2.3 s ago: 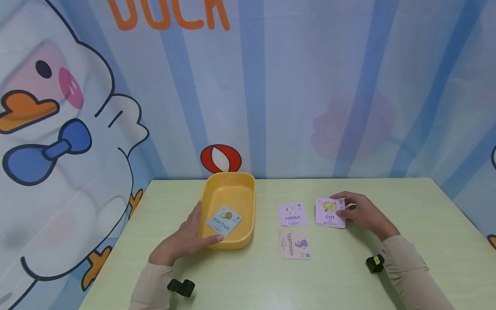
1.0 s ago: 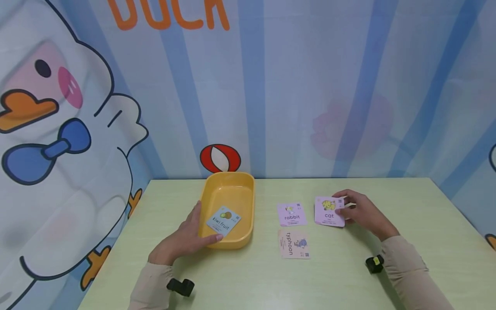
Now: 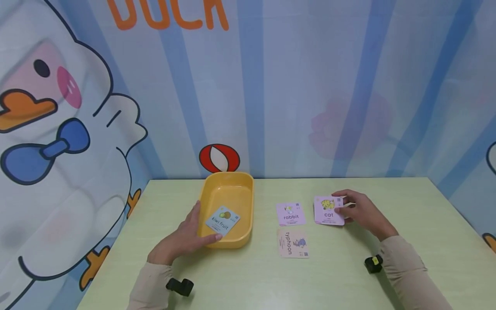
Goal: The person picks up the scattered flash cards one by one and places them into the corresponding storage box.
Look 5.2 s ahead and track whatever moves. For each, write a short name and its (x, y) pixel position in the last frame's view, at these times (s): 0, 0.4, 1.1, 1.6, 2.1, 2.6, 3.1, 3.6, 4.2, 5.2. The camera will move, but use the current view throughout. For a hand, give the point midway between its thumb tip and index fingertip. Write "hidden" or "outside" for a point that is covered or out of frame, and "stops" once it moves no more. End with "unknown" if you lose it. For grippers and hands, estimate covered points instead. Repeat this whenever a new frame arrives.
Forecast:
purple cat flash card: (329, 211) (329, 211) (328, 210) (328, 210) (327, 209) (327, 207) (325, 206) (323, 205) (320, 204) (313, 203)
right hand: (326, 199) (326, 198) (326, 198) (325, 198) (325, 197) (325, 196) (324, 195) (321, 194) (319, 194) (312, 192)

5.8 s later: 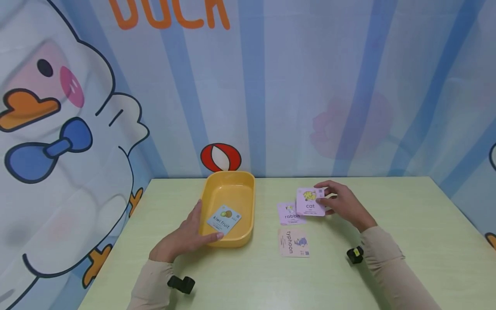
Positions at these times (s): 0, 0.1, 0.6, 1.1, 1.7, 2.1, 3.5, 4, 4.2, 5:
purple cat flash card: (311, 201) (310, 201) (306, 201) (302, 201) (297, 201) (294, 201) (284, 200) (280, 199) (278, 198) (268, 198)
right hand: (309, 191) (308, 191) (305, 191) (301, 190) (297, 190) (294, 190) (285, 190) (281, 189) (280, 189) (270, 187)

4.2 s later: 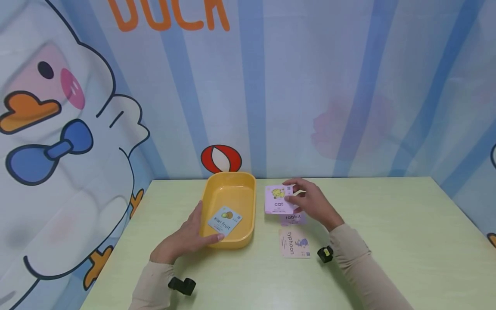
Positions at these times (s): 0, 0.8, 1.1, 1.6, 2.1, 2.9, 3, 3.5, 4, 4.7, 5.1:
purple cat flash card: (279, 199) (269, 198) (269, 196) (268, 194) (263, 196) (253, 197) (251, 198) (246, 198) (238, 201) (232, 204) (230, 206)
right hand: (281, 189) (271, 187) (271, 186) (270, 185) (265, 186) (256, 187) (254, 188) (250, 187) (244, 190) (239, 194) (237, 196)

